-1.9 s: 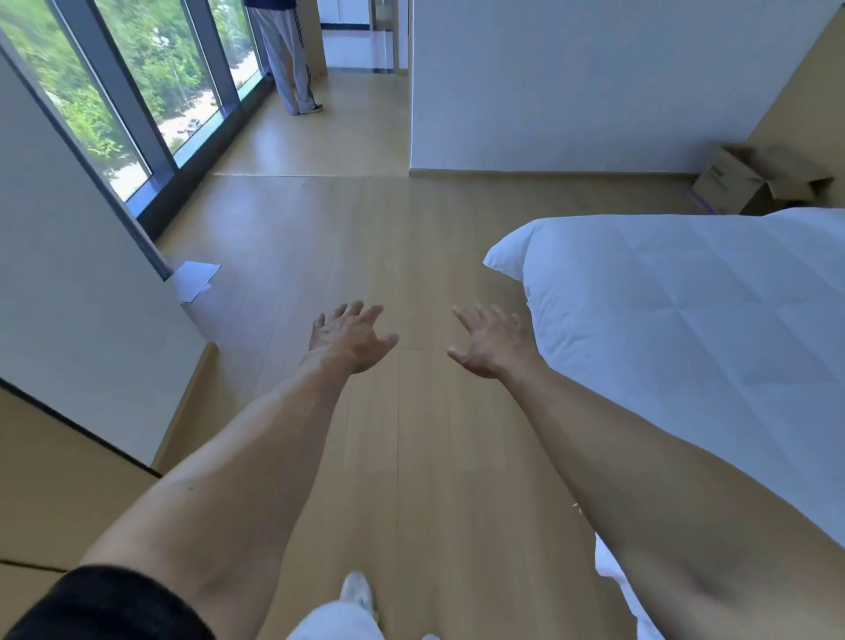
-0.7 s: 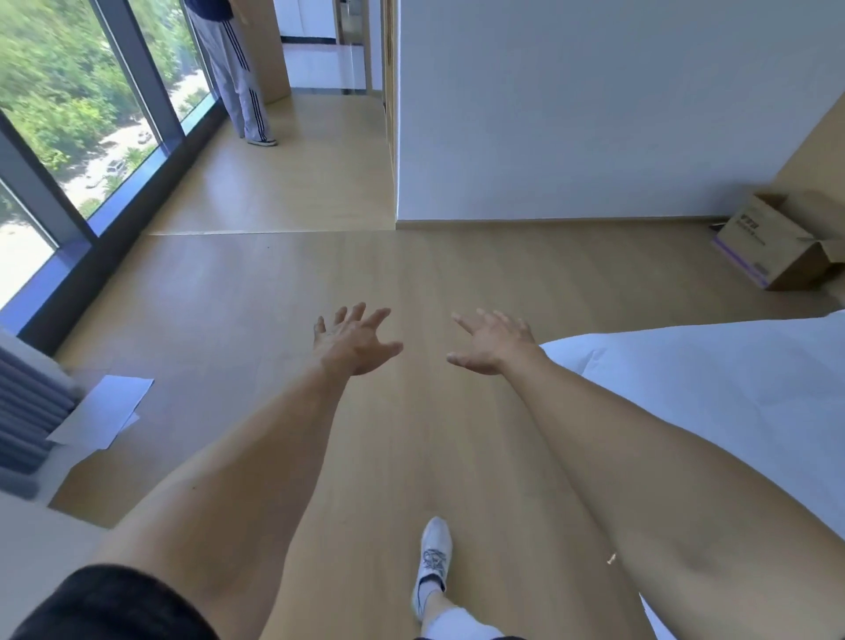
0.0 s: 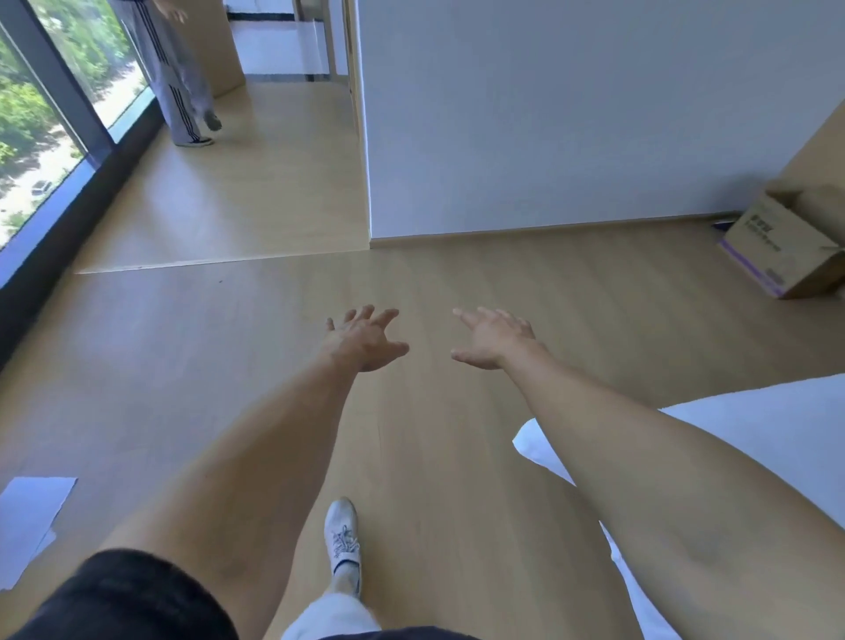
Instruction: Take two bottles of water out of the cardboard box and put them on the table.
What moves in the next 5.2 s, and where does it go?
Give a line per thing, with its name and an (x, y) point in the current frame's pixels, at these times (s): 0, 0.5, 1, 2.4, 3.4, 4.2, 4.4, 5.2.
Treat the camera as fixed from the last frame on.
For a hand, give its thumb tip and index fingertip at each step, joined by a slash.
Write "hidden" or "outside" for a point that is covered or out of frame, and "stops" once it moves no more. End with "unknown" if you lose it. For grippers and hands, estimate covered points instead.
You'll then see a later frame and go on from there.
left hand: (406, 344)/(393, 307) (427, 229)/(427, 207) (478, 196)/(480, 179) (616, 122)/(627, 116) (724, 118)/(729, 116) (804, 115)/(809, 116) (824, 118)/(835, 117) outside
right hand: (452, 351)/(458, 307) (454, 242)/(472, 217) (497, 207)/(514, 190) (632, 135)/(654, 132) (736, 126)/(755, 125) (817, 121)/(834, 128) (841, 124)/outside outside

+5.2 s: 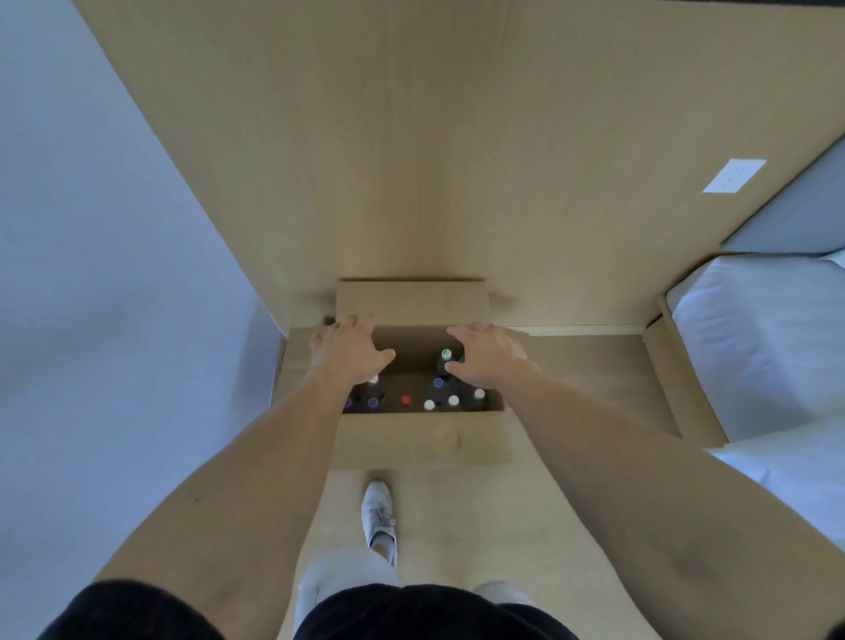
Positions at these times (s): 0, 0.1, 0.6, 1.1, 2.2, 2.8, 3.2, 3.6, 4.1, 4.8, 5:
green-label water bottle: (374, 383) (374, 383) (374, 383) (374, 383) (374, 383) (374, 383) (374, 383) (381, 381) (387, 386) (388, 375) (391, 353)
left hand: (391, 349)/(374, 315) (387, 330)/(376, 298) (396, 333)/(388, 309) (405, 367)/(398, 347) (405, 390)/(403, 368) (408, 397)/(410, 373) (383, 383)/(378, 372) (376, 384)/(380, 370) (392, 389)/(391, 375) (392, 382)/(391, 368) (395, 363)/(393, 348)
right hand: (447, 361)/(451, 327) (438, 341)/(444, 312) (433, 341)/(438, 320) (438, 377)/(442, 361) (432, 387)/(436, 371) (433, 394)/(434, 379) (436, 368)/(438, 345) (441, 367)/(439, 350) (439, 371)/(436, 358) (435, 369)/(435, 352) (433, 354)/(436, 335)

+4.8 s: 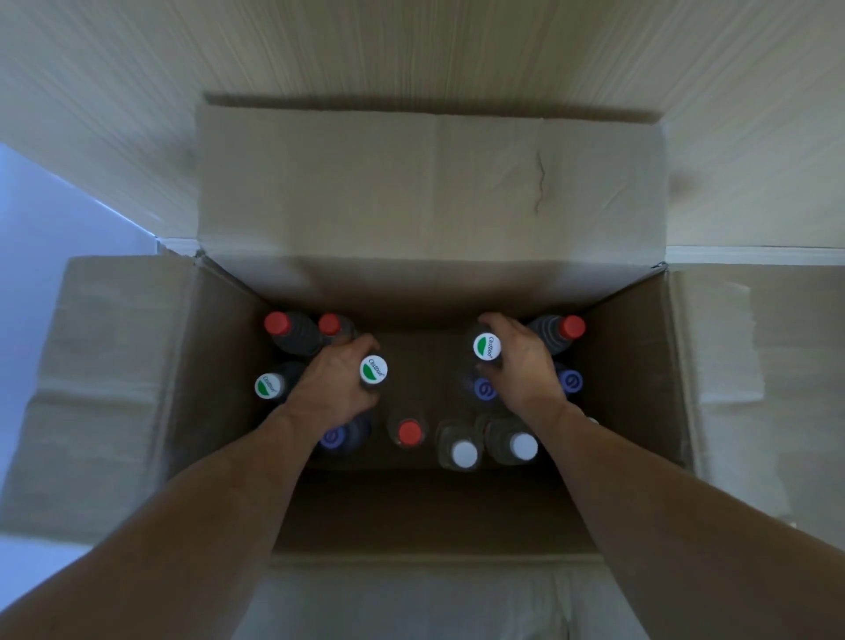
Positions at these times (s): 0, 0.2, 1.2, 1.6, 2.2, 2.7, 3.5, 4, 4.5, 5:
green-label water bottle: (367, 373) (368, 345) hidden hidden hidden hidden hidden hidden hidden hidden
green-label water bottle: (486, 351) (494, 330) hidden hidden hidden hidden hidden hidden hidden hidden
left hand: (377, 394)/(376, 356) (377, 378)/(373, 332) unknown
right hand: (482, 364)/(483, 318) (489, 353)/(500, 292) unknown

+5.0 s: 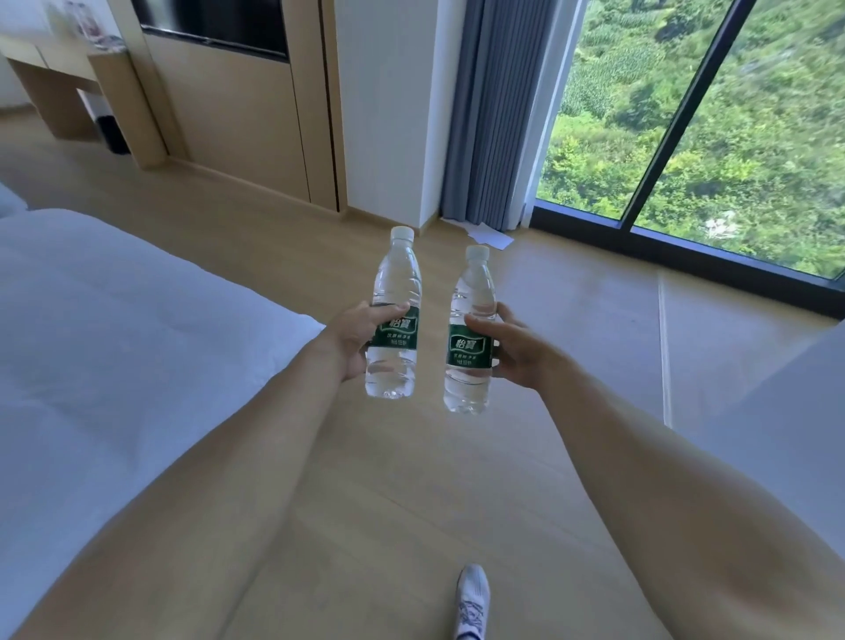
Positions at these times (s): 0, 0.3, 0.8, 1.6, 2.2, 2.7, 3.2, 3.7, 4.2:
green-label water bottle: (395, 315) (431, 257) (463, 223) (398, 154) (372, 133) (343, 122) (285, 109) (238, 98) (199, 87)
green-label water bottle: (470, 333) (487, 268) (506, 227) (432, 162) (398, 138) (368, 122) (307, 108) (261, 100) (221, 84)
left hand: (411, 309)/(412, 313) (443, 251)/(442, 254) (475, 215)/(473, 220) (406, 145)/(399, 151) (379, 127)/(373, 133) (349, 115)/(339, 124) (291, 104)/(283, 107) (243, 93)/(237, 96) (202, 79)/(197, 87)
right hand: (463, 323)/(469, 313) (484, 257)/(477, 267) (503, 210)/(491, 225) (427, 152)/(423, 160) (396, 130)/(391, 136) (366, 113)/(360, 123) (304, 100)/(301, 111) (257, 91)/(254, 102) (217, 77)/(213, 86)

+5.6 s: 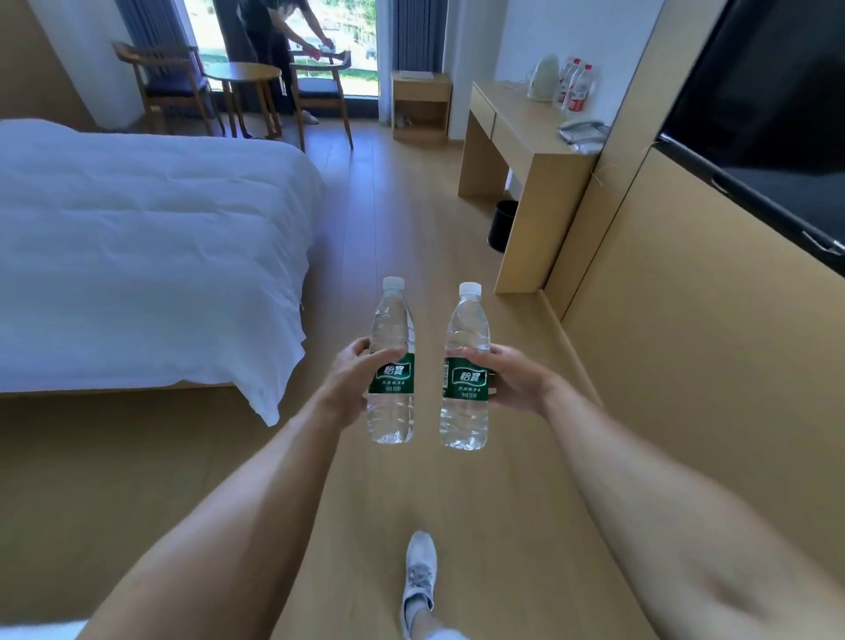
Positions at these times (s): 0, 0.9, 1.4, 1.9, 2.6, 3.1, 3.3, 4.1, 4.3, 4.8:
green-label water bottle: (391, 363) (375, 198) (382, 161) (403, 142) (436, 117) (454, 97) (468, 94) (530, 94) (545, 98) (564, 99)
green-label water bottle: (465, 369) (417, 200) (417, 167) (432, 147) (460, 120) (474, 99) (488, 100) (545, 94) (555, 100) (567, 95)
left hand: (404, 354)/(394, 345) (381, 186)/(376, 191) (387, 150)/(385, 156) (408, 133)/(405, 138) (440, 110)/(438, 114) (457, 89)/(458, 94) (470, 86)/(471, 92) (531, 87)/(533, 91) (545, 90)/(547, 95) (561, 90)/(569, 92)
right hand: (460, 355)/(452, 357) (412, 188)/(410, 199) (412, 156)/(413, 168) (429, 138)/(429, 149) (459, 111)/(458, 121) (471, 88)/(474, 104) (487, 91)/(488, 103) (544, 85)/(548, 97) (553, 91)/(560, 103) (563, 90)/(575, 96)

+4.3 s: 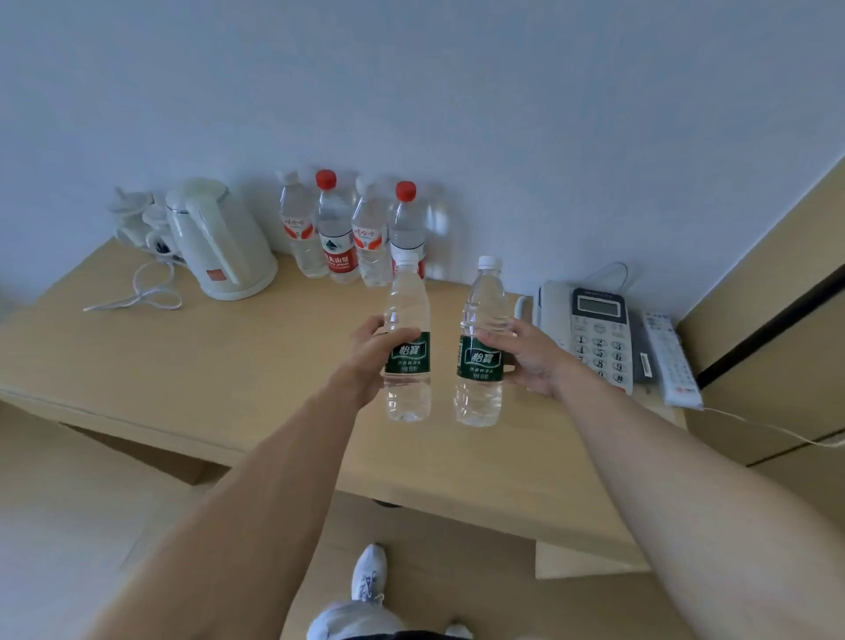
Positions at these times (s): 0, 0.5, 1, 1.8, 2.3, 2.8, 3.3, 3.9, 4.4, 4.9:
green-label water bottle: (408, 340) (420, 288) (433, 278) (423, 266) (430, 272) (436, 241) stops
green-label water bottle: (482, 344) (480, 306) (483, 294) (477, 285) (476, 285) (476, 284) (477, 284) (478, 258) (475, 243) (473, 244)
left hand: (418, 339)/(407, 329) (430, 296)/(426, 273) (434, 303)/(437, 267) (436, 257)/(440, 214) (436, 255)/(449, 228) (444, 224)/(455, 195) (445, 220)/(458, 189) (415, 214)/(409, 191) (392, 246)/(387, 223) (403, 213)/(400, 190)
right hand: (472, 337)/(476, 329) (466, 306)/(484, 287) (472, 313)/(489, 281) (473, 275)/(488, 245) (474, 275)/(490, 251) (475, 274)/(491, 250) (476, 272)/(492, 250) (479, 246)/(494, 228) (475, 234)/(490, 215) (476, 231)/(490, 203)

